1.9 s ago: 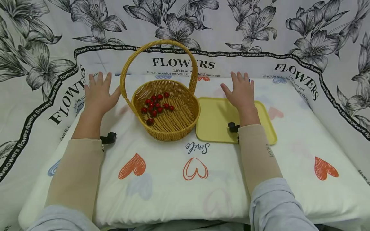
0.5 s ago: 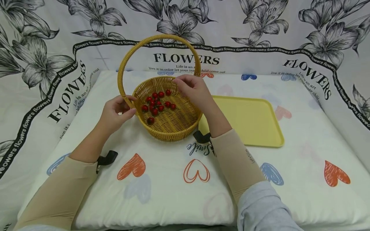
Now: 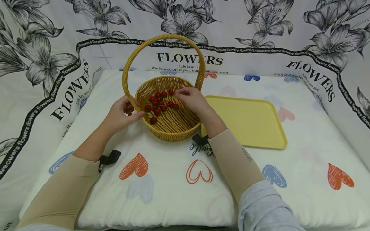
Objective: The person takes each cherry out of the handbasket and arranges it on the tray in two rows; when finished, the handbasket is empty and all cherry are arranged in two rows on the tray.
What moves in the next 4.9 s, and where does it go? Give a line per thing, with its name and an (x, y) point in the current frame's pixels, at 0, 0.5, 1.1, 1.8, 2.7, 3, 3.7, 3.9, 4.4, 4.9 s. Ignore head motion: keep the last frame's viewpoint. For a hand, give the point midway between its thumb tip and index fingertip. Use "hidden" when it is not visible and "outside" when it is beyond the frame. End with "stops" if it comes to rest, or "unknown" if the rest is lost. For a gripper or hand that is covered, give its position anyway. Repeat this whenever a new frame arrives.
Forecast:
red cherry: (176, 107) (175, 106) (174, 106) (176, 90) (206, 82) (212, 85) (207, 95) (207, 96) stops
right hand: (171, 94) (170, 105) (169, 106) (170, 90) (201, 82) (208, 85) (203, 94) (203, 96) (204, 97) (207, 84)

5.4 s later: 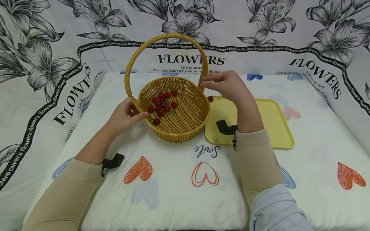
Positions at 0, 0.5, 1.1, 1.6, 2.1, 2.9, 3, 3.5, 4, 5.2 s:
dark red cherry: (157, 121) (157, 121) (157, 121) (161, 120) (165, 120) (174, 93) (180, 88) (212, 73) (231, 82) (221, 99)
right hand: (200, 81) (169, 94) (149, 118) (153, 123) (159, 126) (167, 95) (174, 89) (206, 74) (226, 83) (219, 99)

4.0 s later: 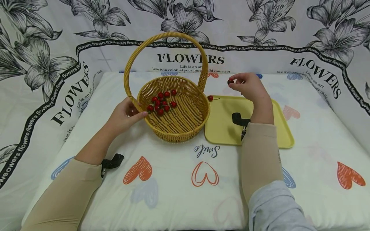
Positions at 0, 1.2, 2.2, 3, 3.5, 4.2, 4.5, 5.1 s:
dark red cherry: (231, 81) (221, 98) stops
red cherry: (173, 104) (173, 104) (173, 104) (173, 104) (173, 104) (177, 109) (177, 107) (186, 90)
right hand: (226, 82) (219, 98) (206, 77) (169, 95) (167, 103) (171, 112) (170, 109) (180, 93)

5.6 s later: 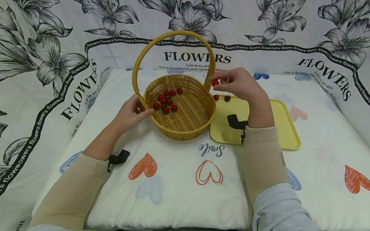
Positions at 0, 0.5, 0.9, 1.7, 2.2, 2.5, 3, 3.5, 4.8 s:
red cherry: (215, 83) (237, 82) (243, 91) (239, 99) stops
right hand: (209, 84) (231, 83) (237, 91) (235, 102) (238, 103) (241, 93) (220, 82) (186, 94) (169, 112)

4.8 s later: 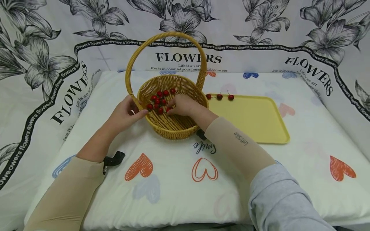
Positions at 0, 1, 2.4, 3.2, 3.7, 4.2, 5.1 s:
red cherry: (169, 110) (214, 82) (245, 97) stops
right hand: (163, 112) (207, 82) (244, 96) (248, 96) (245, 97) (243, 92) (192, 79)

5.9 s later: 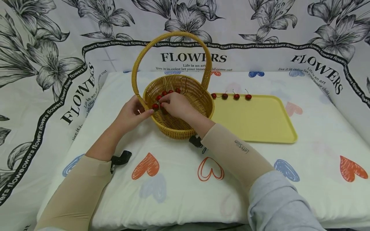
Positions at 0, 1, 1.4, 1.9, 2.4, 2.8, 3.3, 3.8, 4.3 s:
red cherry: (164, 110) (163, 107) (183, 93) (209, 83) (241, 77) (257, 83) (260, 94) (259, 98) (256, 100)
right hand: (156, 104) (159, 109) (178, 94) (205, 82) (236, 75) (253, 81) (257, 92) (256, 95) (265, 86)

